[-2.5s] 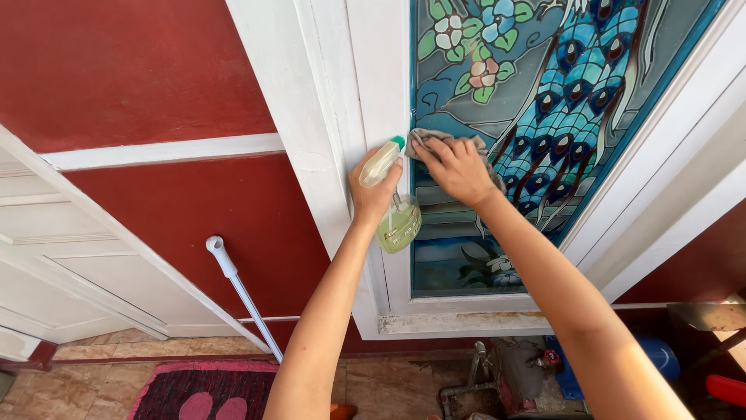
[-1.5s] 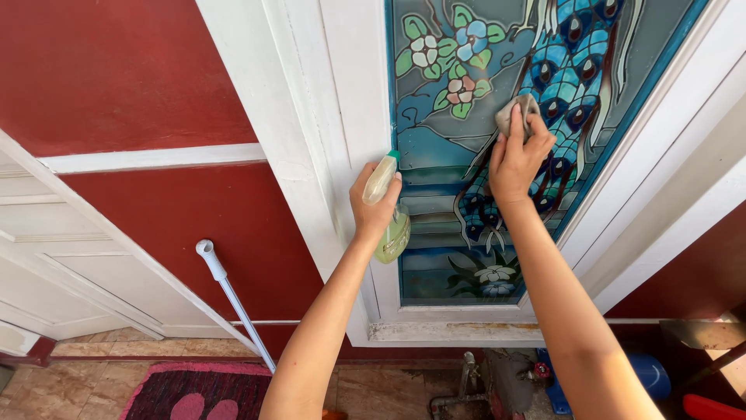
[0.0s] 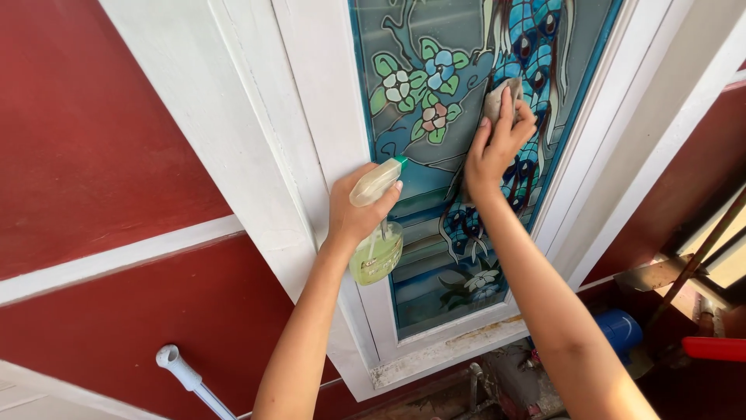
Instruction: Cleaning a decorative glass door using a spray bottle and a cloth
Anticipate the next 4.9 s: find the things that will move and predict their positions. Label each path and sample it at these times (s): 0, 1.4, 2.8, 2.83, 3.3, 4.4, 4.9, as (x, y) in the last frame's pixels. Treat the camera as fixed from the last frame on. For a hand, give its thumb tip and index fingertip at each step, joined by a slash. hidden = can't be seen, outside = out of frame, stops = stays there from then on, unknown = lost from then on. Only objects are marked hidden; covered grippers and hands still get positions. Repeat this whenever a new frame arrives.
clear spray bottle with green nozzle: (377, 233) (393, 236) (435, 226) (436, 225) (432, 235) (436, 230) (463, 211)
gray cleaning cloth: (501, 99) (442, 128) (481, 112) (483, 115) (497, 137) (493, 125) (510, 162)
left hand: (402, 187)/(391, 179) (412, 187)/(400, 183) (451, 180)/(442, 180) (452, 179)/(442, 178) (445, 185)/(430, 180) (441, 175)/(420, 171) (476, 155)/(454, 147)
right hand: (488, 117)/(504, 89) (440, 146)/(429, 134) (476, 134)/(464, 115) (477, 135)/(464, 117) (480, 151)/(468, 148) (490, 140)/(479, 127) (496, 174)/(481, 171)

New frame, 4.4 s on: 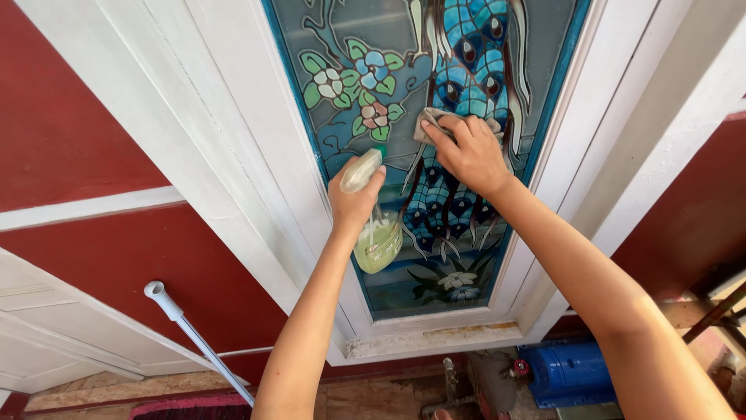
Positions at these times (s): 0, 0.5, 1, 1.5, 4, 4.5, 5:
clear spray bottle with green nozzle: (374, 220) (401, 206) (390, 207) (406, 208) (411, 100) (406, 103) (397, 118)
gray cleaning cloth: (441, 124) (457, 164) (501, 53) (453, 129) hidden outside (563, 31)
left hand: (383, 168)/(370, 161) (416, 153)/(404, 141) (403, 155)/(396, 154) (418, 158)/(411, 153) (453, 19)/outside (444, 18)/(441, 3) (426, 46)/(421, 37)
right hand: (438, 139)/(425, 125) (442, 174)/(426, 169) (494, 70)/(496, 60) (451, 147)/(438, 136) unknown

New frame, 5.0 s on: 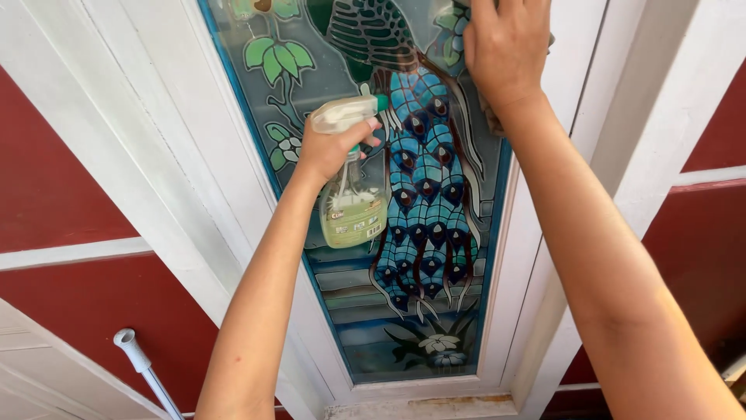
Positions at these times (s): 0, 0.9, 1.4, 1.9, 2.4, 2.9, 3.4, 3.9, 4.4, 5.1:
clear spray bottle with green nozzle: (352, 182) (334, 198) (309, 171) (274, 162) (248, 151) (245, 150) (221, 125) (220, 127) (251, 207) (247, 279)
gray cleaning cloth: (494, 111) (393, 111) (479, 11) outside (336, 20) (375, 106) (340, 100) (313, 28) (285, 113) (365, 150)
left hand: (375, 121)/(374, 112) (360, 128)/(350, 118) (325, 92)/(320, 73) (281, 79)/(281, 73) (261, 76)/(257, 69) (258, 79)/(258, 69) (216, 42)/(222, 38) (216, 43)/(220, 52) (256, 145)/(254, 133) (270, 216)/(263, 219)
right hand: (495, 12)/outside (384, 132)/(371, 124) (486, 16)/outside (380, 5)/outside (343, 32)/outside (374, 5)/outside outside (256, 30)/(233, 2) (277, 134)/(260, 119) (354, 71)/(343, 57)

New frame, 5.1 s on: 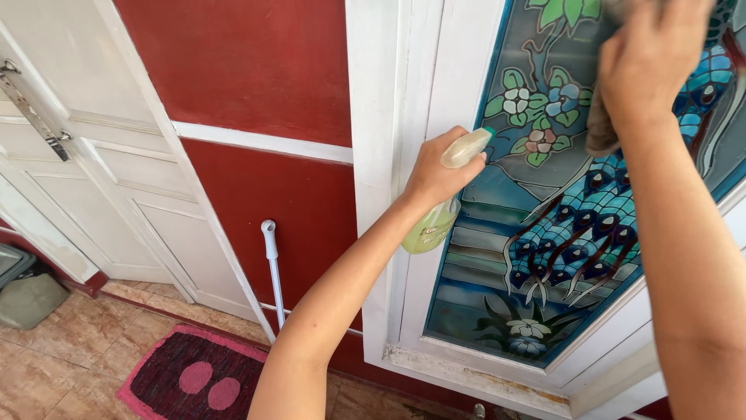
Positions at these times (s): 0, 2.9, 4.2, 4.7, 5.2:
clear spray bottle with green nozzle: (437, 208) outside outside outside (670, 55)
gray cleaning cloth: (604, 117) outside outside outside outside
left hand: (485, 156)/(471, 157) outside outside outside outside
right hand: (637, 29)/(643, 10) outside outside unknown

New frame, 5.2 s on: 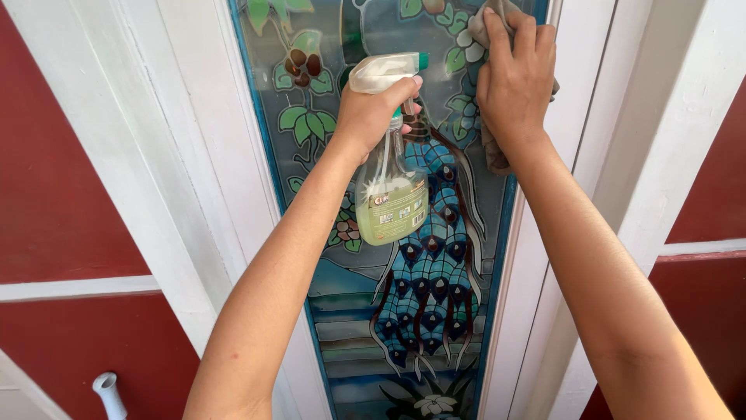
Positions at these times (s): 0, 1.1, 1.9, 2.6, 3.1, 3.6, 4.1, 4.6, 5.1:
clear spray bottle with green nozzle: (389, 161) (296, 238) (281, 309) (285, 382) (295, 390) (293, 402) (293, 390) (314, 373) (358, 354)
gray cleaning cloth: (495, 35) (374, 117) (327, 187) (329, 292) (332, 287) (335, 318) (385, 265) (464, 178) (400, 220)
left hand: (418, 80)/(412, 73) (312, 163)/(307, 148) (290, 255)/(286, 246) (300, 334)/(295, 328) (304, 359)/(305, 344) (306, 364)/(303, 355) (304, 352)/(301, 347) (328, 331)/(325, 324) (367, 313)/(365, 309)
right hand: (500, 56)/(490, 12) (373, 135)/(361, 110) (324, 200)/(303, 184) (324, 305)/(306, 297) (326, 308)/(309, 295) (333, 332)/(313, 324) (394, 293)/(372, 264) (467, 201)/(465, 167) (404, 246)/(387, 227)

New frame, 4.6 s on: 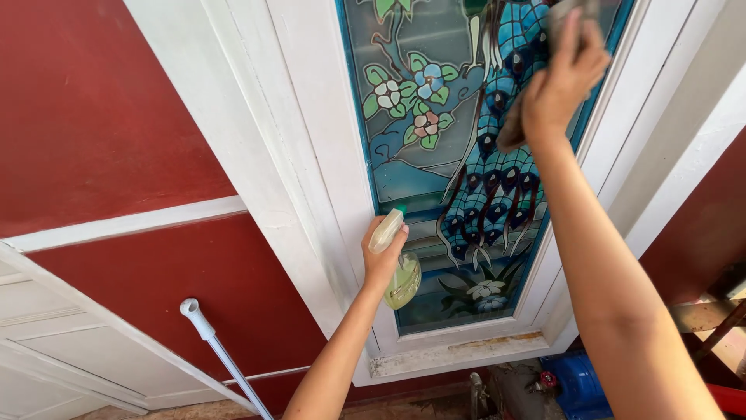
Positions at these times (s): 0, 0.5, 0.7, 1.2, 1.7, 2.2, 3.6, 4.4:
clear spray bottle with green nozzle: (400, 266) (437, 245) (448, 253) (462, 276) (456, 286) (455, 296) (413, 331) (373, 341)
gray cleaning cloth: (559, 41) (478, 103) (535, 93) (533, 198) (478, 231) (485, 249) (473, 294) (397, 297)
left hand: (408, 227)/(400, 222) (440, 207)/(436, 204) (455, 215)/(451, 213) (469, 245)/(466, 240) (459, 259)/(457, 251) (465, 269)/(461, 262) (428, 307)/(421, 301) (385, 317)/(379, 310)
right hand: (552, 73)/(572, 22) (483, 132)/(464, 113) (528, 125)/(524, 94) (531, 213)/(532, 192) (472, 245)/(461, 234) (494, 258)/(479, 245) (477, 296)/(485, 280) (397, 305)/(397, 288)

